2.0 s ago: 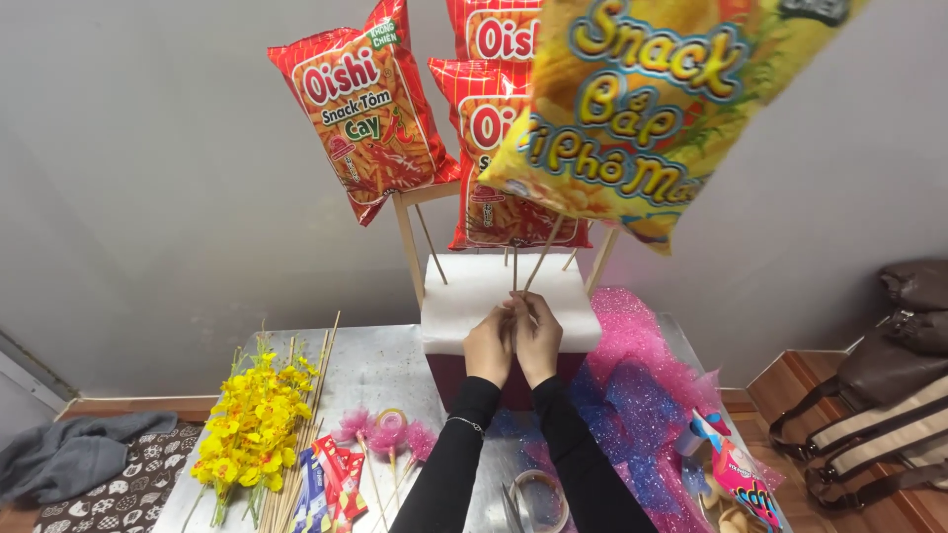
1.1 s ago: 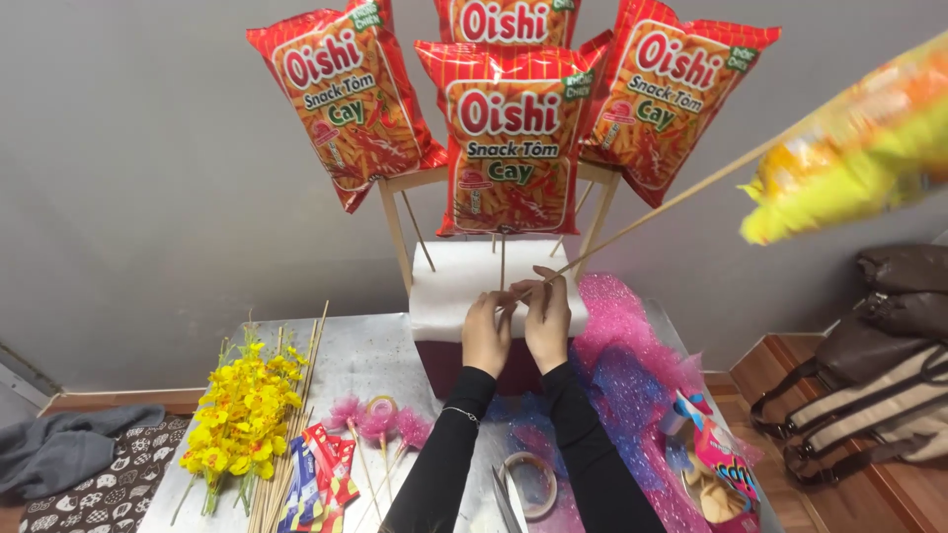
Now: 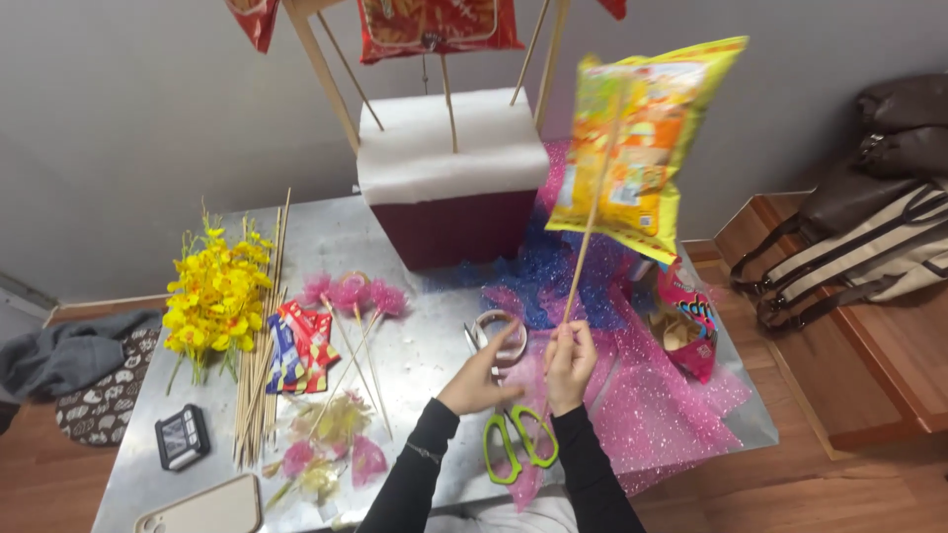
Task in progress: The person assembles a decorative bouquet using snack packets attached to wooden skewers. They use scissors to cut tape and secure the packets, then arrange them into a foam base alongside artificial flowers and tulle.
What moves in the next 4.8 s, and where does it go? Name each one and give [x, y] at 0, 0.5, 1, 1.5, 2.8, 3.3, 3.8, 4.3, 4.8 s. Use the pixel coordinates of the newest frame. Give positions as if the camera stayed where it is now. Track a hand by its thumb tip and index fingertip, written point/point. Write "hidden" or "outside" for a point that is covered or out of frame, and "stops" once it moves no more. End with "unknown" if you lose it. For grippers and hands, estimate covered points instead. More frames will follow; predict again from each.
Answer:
yellow snack packet: [640, 148] [457, 230] [491, 295] [455, 315] [430, 399] stops
long wooden skewer: [588, 237] [507, 310] [523, 398] [510, 400] [471, 456] [471, 457] [479, 464] [472, 453] [472, 457]
left hand: [529, 393]/[522, 314] [526, 344]/[536, 329] [434, 383]/[418, 383] [453, 392]/[433, 369] [423, 414]/[364, 405] [425, 414]/[365, 404] [427, 414]/[367, 402] stops
right hand: [570, 327]/[555, 336] [525, 370]/[523, 370] [519, 399]/[510, 391] [496, 378]/[485, 376] [469, 458]/[484, 479] [474, 452]/[467, 490] [483, 453]/[481, 494] [464, 455]/[477, 464] [472, 455]/[470, 489]

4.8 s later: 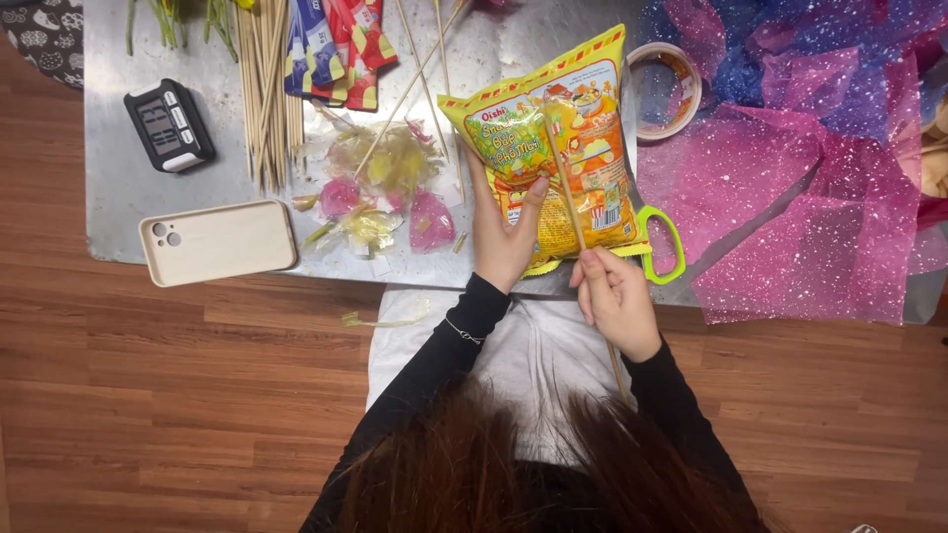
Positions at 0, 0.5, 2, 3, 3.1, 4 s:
long wooden skewer: [585, 252] [586, 261] [594, 279] [609, 307] [614, 317] [555, 303]
left hand: [540, 177]/[457, 130] [537, 170]/[457, 125] [546, 171]/[471, 124] [535, 172]/[471, 137] [536, 169]/[470, 131] [523, 228]/[525, 228]
right hand: [587, 250]/[570, 287] [598, 247]/[577, 287] [599, 257]/[569, 291] [603, 277]/[585, 299] [596, 293]/[590, 305] [537, 262]/[521, 269]

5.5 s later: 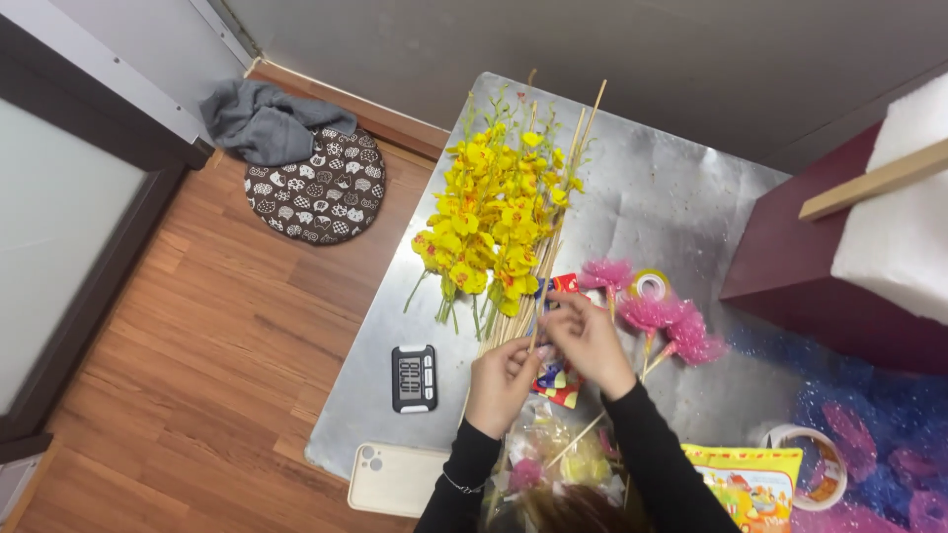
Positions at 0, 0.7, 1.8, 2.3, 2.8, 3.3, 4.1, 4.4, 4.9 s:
yellow snack packet: [741, 496] [741, 496] [716, 496] [731, 523] [743, 532] stops
left hand: [544, 352]/[544, 342] [521, 362]/[528, 349] outside outside outside outside [556, 525]/[544, 506] outside/[532, 489] outside/[531, 475]
right hand: [541, 323]/[544, 297] [531, 325]/[526, 305] outside outside outside outside outside [609, 531]/[608, 506] [604, 510]/[613, 506]

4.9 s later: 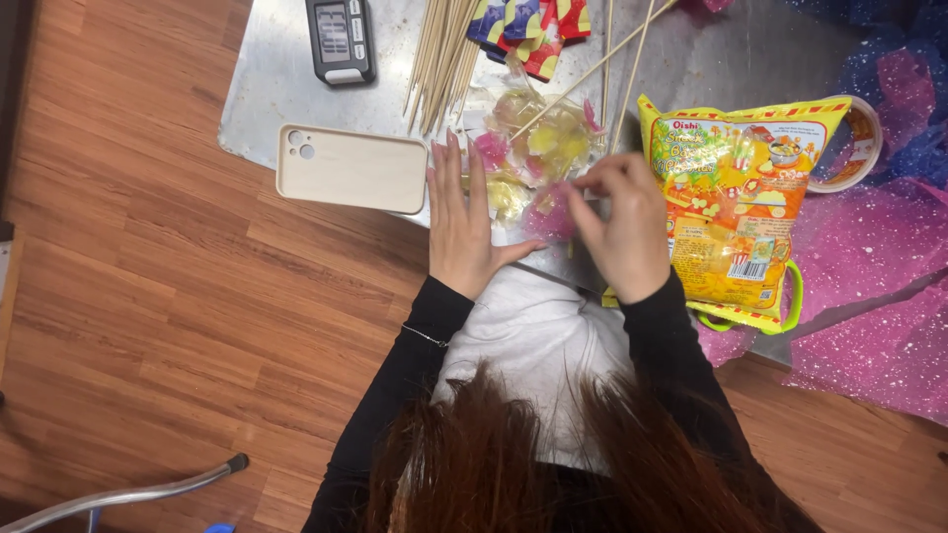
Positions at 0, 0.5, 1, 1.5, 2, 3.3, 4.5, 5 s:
pink tulle flower on a skewer: [607, 58] [625, 42] [641, 50] [652, 40] [657, 6] [742, 24] stops
bunch of pink and yellow tape and tulle scraps: [536, 155] [520, 158] [529, 148] [539, 148] [542, 144] [524, 175] [536, 172] [526, 171]
left hand: [542, 242]/[476, 145] [561, 229]/[484, 129] [559, 202]/[516, 104] [561, 192]/[522, 122] [571, 193]/[514, 108] [536, 186]/[514, 118] [530, 182]/[520, 138] [527, 177]/[502, 114]
right hand: [565, 190]/[577, 184] [554, 139]/[539, 114] [554, 139]/[551, 123] [563, 112]/[560, 102] [600, 74]/[588, 73] [515, 183]/[516, 151] [527, 201]/[572, 148] [510, 194]/[537, 150]

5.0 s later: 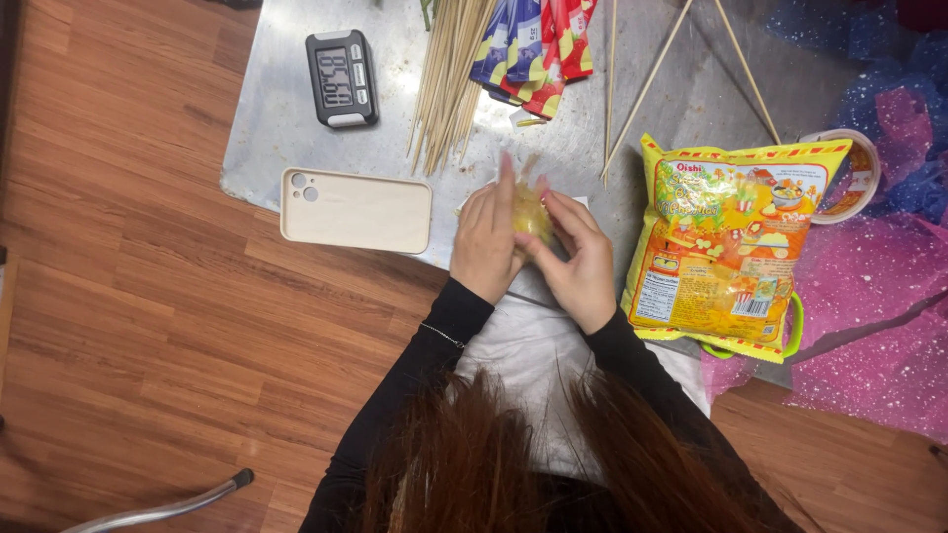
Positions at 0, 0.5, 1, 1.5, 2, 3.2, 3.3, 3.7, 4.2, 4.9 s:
bunch of pink and yellow tape and tulle scraps: [530, 212] [533, 220] [540, 216] [537, 219] [535, 225] [526, 223] [519, 220] [486, 200] [454, 180] [472, 176]
small white tape backing scraps: hidden hidden hidden [566, 215] hidden hidden hidden [510, 207] stops
left hand: [532, 219]/[508, 165] [551, 248]/[532, 169] [541, 227]/[542, 197] [520, 231]/[532, 198] [535, 231]/[535, 212] [529, 230]/[535, 193] [526, 225]/[530, 193] [503, 203]/[489, 177] [487, 185]/[467, 165] [503, 168]/[494, 151]
right hand: [516, 238]/[542, 194] [527, 226]/[542, 196] [543, 243]/[539, 219] [556, 233]/[578, 203] [544, 224]/[567, 198] [552, 156]/[545, 134] [530, 153]/[531, 121] [518, 132]/[527, 130] [518, 131]/[524, 109] [532, 187]/[542, 180]

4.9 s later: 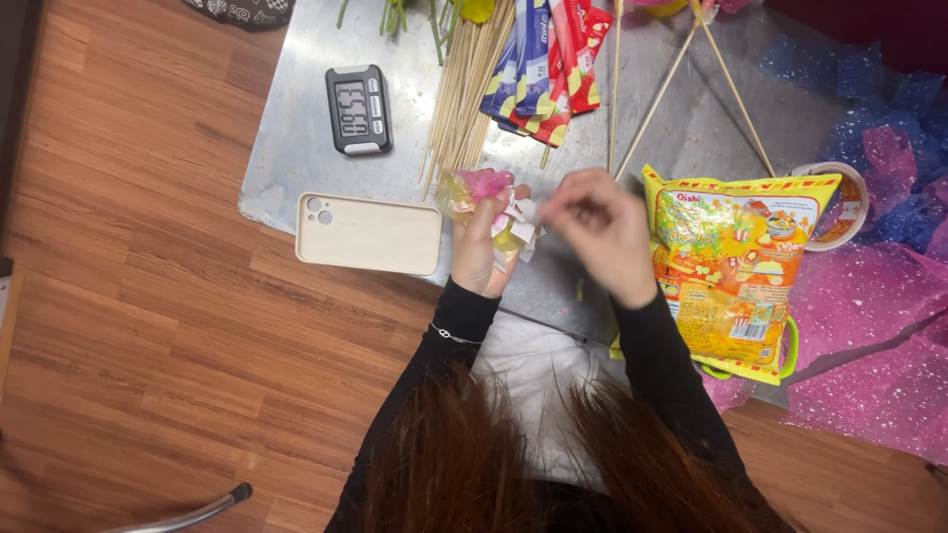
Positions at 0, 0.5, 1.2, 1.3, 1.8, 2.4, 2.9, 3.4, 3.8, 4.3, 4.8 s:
bunch of pink and yellow tape and tulle scraps: [481, 200] [504, 209] [507, 213] [508, 214] [520, 215] [514, 220] [502, 213] [487, 211] [491, 216] [493, 219] [504, 221]
small white tape backing scraps: [520, 227] [529, 229] [535, 235] [530, 239] [549, 228] [537, 242] [529, 253] [534, 252] [521, 257] [518, 263] [525, 250]
left hand: [511, 193]/[502, 176] [529, 210]/[533, 197] [534, 208]/[534, 200] [535, 208]/[537, 201] [503, 190]/[526, 175] [488, 176]/[522, 222] [495, 181]/[509, 188] [493, 181]/[495, 196] [494, 185]/[498, 205] [497, 187]/[503, 212] [495, 184]/[508, 208]
right hand: [539, 212]/[549, 206] [528, 234]/[539, 226] [531, 231]/[547, 207] [535, 232]/[540, 217] [542, 238]/[537, 231] [533, 247]/[530, 244] [531, 247]/[541, 251] [524, 260]/[567, 217] [531, 252]/[551, 230] [524, 274]/[523, 254] [527, 259]/[531, 248]

